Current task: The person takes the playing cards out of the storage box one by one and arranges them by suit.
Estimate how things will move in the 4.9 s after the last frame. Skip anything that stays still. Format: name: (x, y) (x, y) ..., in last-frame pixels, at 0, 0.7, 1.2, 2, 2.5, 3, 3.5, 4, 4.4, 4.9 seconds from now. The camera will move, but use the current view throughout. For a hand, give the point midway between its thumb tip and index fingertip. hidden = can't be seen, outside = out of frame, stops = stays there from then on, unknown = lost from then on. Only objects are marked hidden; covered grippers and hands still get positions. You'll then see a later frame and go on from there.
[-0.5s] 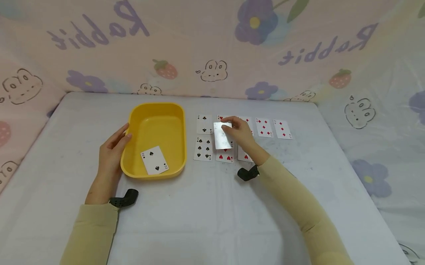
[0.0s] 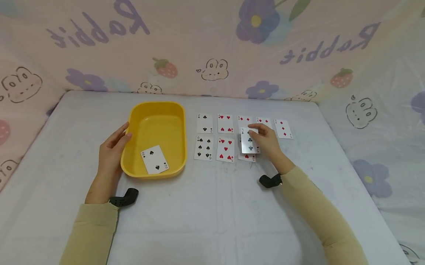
three of clubs playing card: (250, 141) (271, 151) stops
two of spades playing card: (155, 160) (155, 160) (155, 160) (155, 160) (155, 160) (155, 160) (155, 160) (154, 160) (155, 159) (153, 144)
right hand: (251, 129) (272, 142) (271, 142) (215, 126) (176, 122) (148, 132) (145, 152) (148, 155) (150, 153) (145, 135)

